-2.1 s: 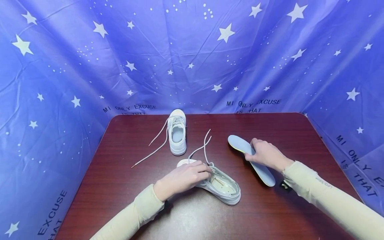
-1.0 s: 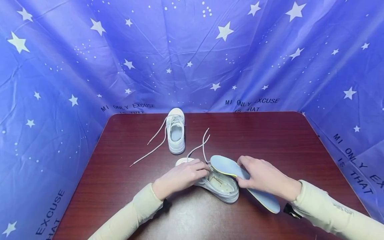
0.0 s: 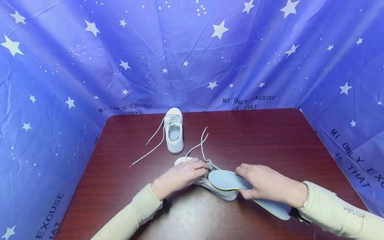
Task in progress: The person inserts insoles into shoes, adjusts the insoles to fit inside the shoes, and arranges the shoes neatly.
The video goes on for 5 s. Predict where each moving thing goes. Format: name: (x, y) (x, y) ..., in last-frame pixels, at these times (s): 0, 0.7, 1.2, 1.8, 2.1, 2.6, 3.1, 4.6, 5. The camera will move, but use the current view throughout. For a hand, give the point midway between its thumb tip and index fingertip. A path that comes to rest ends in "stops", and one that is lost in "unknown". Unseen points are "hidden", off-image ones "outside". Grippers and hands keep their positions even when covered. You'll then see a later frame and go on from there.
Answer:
light blue insole with yellow edge: (248, 188) (245, 187) (242, 186) (239, 185) (237, 184) (232, 184) (226, 183) (222, 182) (221, 181)
right hand: (245, 186) (242, 184) (240, 183) (237, 183) (237, 182) (234, 183) (229, 182) (236, 186) (233, 186)

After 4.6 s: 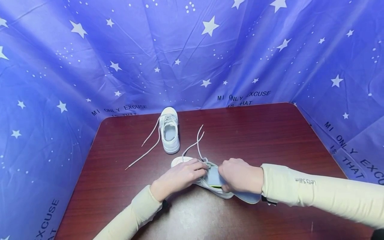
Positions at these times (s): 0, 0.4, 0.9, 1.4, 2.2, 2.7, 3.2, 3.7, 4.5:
light blue insole with yellow edge: (218, 180) (216, 179) (213, 178) stops
right hand: (232, 184) (229, 184) (226, 180) (224, 182) (230, 190) (231, 187) (227, 182) (224, 179) (225, 182)

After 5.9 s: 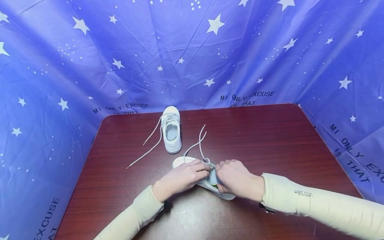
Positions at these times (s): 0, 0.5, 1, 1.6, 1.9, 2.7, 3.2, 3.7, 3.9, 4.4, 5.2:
left hand: (210, 177) (211, 177) (211, 177) (210, 176) (210, 176) (210, 177) (210, 177) (210, 177) (210, 177) (211, 176) (200, 173)
right hand: (227, 180) (224, 180) (225, 181) (227, 179) (228, 179) (239, 187) (238, 187) (237, 187) (237, 187) (225, 184) (219, 168)

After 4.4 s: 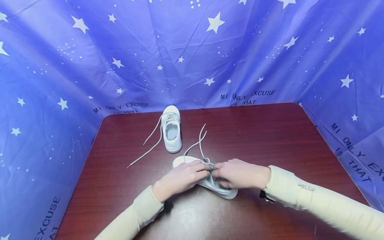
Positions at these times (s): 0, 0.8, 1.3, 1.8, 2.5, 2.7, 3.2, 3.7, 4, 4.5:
light blue insole with yellow edge: (218, 183) (218, 183) (218, 184) (220, 181) (216, 157) (215, 152) (211, 141) (204, 134) (200, 133) (201, 133)
white lace-up sneaker: (206, 177) (207, 178) (208, 179) (211, 169) (212, 149) (212, 145) (209, 135) (204, 130) (200, 129) (200, 129)
left hand: (211, 176) (200, 173) (195, 169) (190, 162) (189, 161) (189, 162) stops
right hand: (225, 183) (219, 168) (217, 169) (224, 162) (226, 143) (224, 138) (221, 128) (215, 124) stops

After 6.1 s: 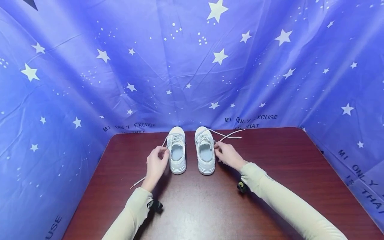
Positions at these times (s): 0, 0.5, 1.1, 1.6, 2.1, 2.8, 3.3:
white lace-up sneaker: (176, 150) (177, 150) (177, 150) (183, 150) (187, 151) stops
left hand: (172, 151) (174, 153) (175, 153) (180, 154) (184, 154) stops

